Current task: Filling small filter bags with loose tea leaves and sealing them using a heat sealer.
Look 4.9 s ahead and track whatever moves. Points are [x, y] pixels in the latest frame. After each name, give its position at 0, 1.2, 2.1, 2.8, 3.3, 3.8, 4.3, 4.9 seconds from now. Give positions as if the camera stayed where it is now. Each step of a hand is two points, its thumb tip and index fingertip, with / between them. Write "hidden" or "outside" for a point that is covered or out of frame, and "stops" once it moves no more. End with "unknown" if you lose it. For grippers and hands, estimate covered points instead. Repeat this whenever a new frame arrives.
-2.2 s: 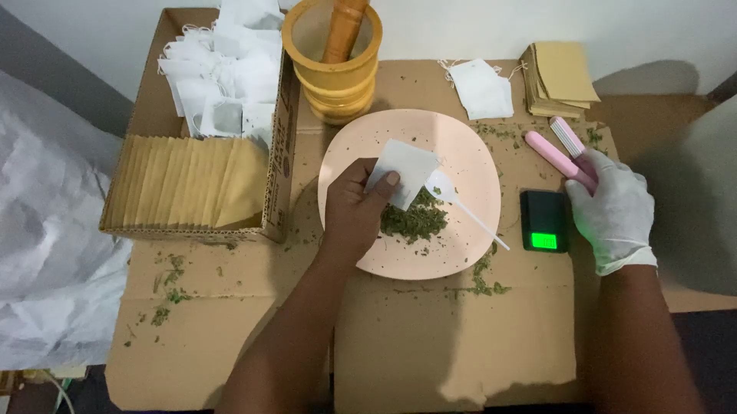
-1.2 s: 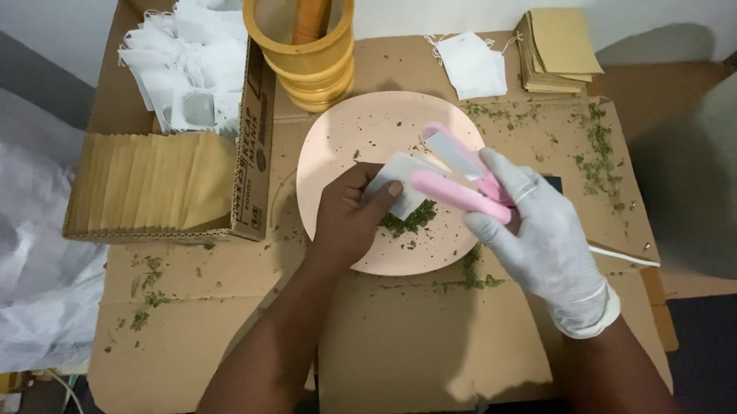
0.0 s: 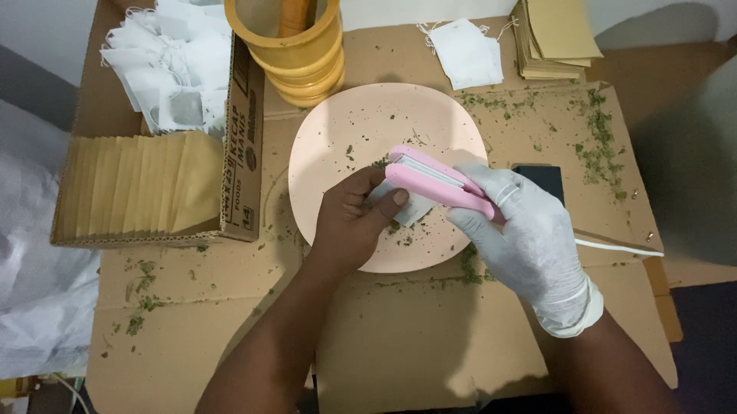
left hand: [402, 195]/[404, 184] [401, 194]/[405, 183] [403, 196]/[405, 181] [414, 210]/[412, 182] stops

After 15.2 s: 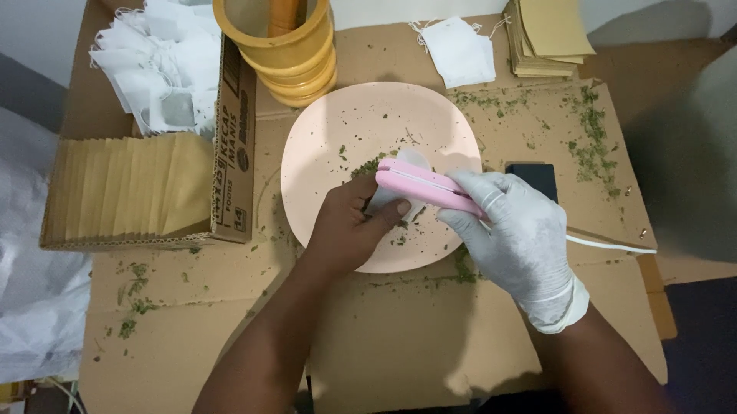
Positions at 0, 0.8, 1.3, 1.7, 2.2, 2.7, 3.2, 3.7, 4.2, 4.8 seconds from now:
pink heat sealer: [435, 187] [434, 188] [434, 187] [468, 166] [580, 138] [568, 144] [569, 155] stops
white filter bag: [397, 193] [396, 193] [396, 193] [401, 191] [385, 180] [370, 172] [327, 255] [325, 266] stops
left hand: [405, 205]/[409, 190] [405, 206]/[405, 204] [405, 205]/[405, 196] [398, 200]/[403, 185] [387, 186]/[391, 180] [371, 179]/[371, 158] [334, 266]/[334, 244] [325, 268]/[316, 255] [314, 237]/[297, 210] [329, 145]/[325, 134]
right hand: [445, 205]/[453, 177] [444, 202]/[452, 175] [443, 205]/[452, 173] [473, 184]/[481, 151] [572, 157]/[591, 153] [558, 151]/[586, 164] [578, 139]/[594, 130] [578, 142]/[592, 128] [594, 133]/[606, 119] [557, 75]/[548, 42]

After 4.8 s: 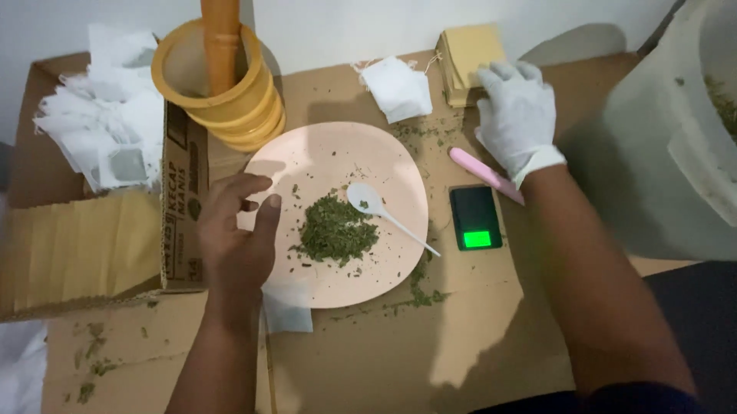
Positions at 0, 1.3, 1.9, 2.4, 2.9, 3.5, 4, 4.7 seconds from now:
brown paper envelope: [473, 54] [371, 159] [469, 39] [472, 51] [278, 209] [288, 223] stops
left hand: [273, 197]/[269, 186] [267, 212]/[245, 185] [264, 207]/[250, 185] [261, 205]/[249, 188] [251, 208]/[191, 167] [248, 203]/[215, 165] [254, 205]/[227, 167] [242, 203]/[207, 169]
right hand: [489, 105]/[476, 77] [412, 133]/[405, 119] [507, 48]/[484, 44] [499, 46]/[484, 33] [333, 210]/[317, 192] [329, 233]/[319, 204] [325, 239]/[315, 208] [332, 237]/[326, 180]

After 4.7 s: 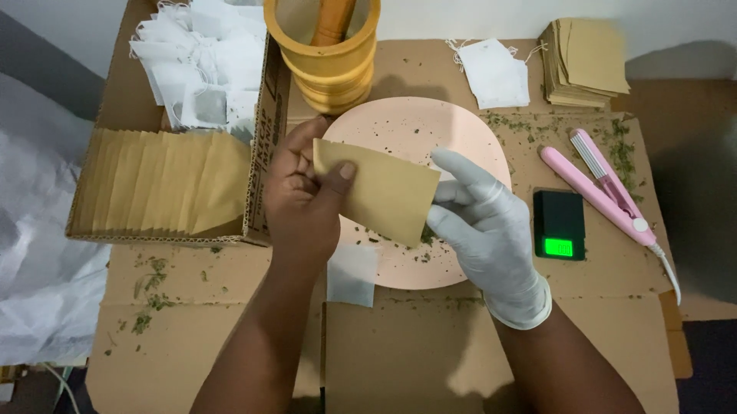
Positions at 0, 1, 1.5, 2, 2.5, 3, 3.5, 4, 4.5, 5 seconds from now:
brown paper envelope: [375, 191] [386, 184] [382, 185] [386, 190] [386, 185] [391, 199] [431, 193] [358, 201] [345, 202] [339, 206]
left hand: [343, 162]/[314, 119] [360, 173]/[318, 116] [375, 188]/[323, 121] [381, 191]/[332, 126] [363, 184]/[348, 153] [372, 199]/[356, 181] [350, 171]/[301, 114] [346, 191]/[315, 143] [353, 209]/[312, 139] [344, 209]/[312, 143]
right hand: [424, 215]/[435, 154] [440, 208]/[450, 146] [440, 205]/[450, 141] [441, 205]/[447, 146] [447, 203]/[455, 158] [460, 207]/[463, 145] [463, 192]/[441, 176] [405, 216]/[390, 222] [406, 218]/[399, 207] [399, 222]/[374, 220]

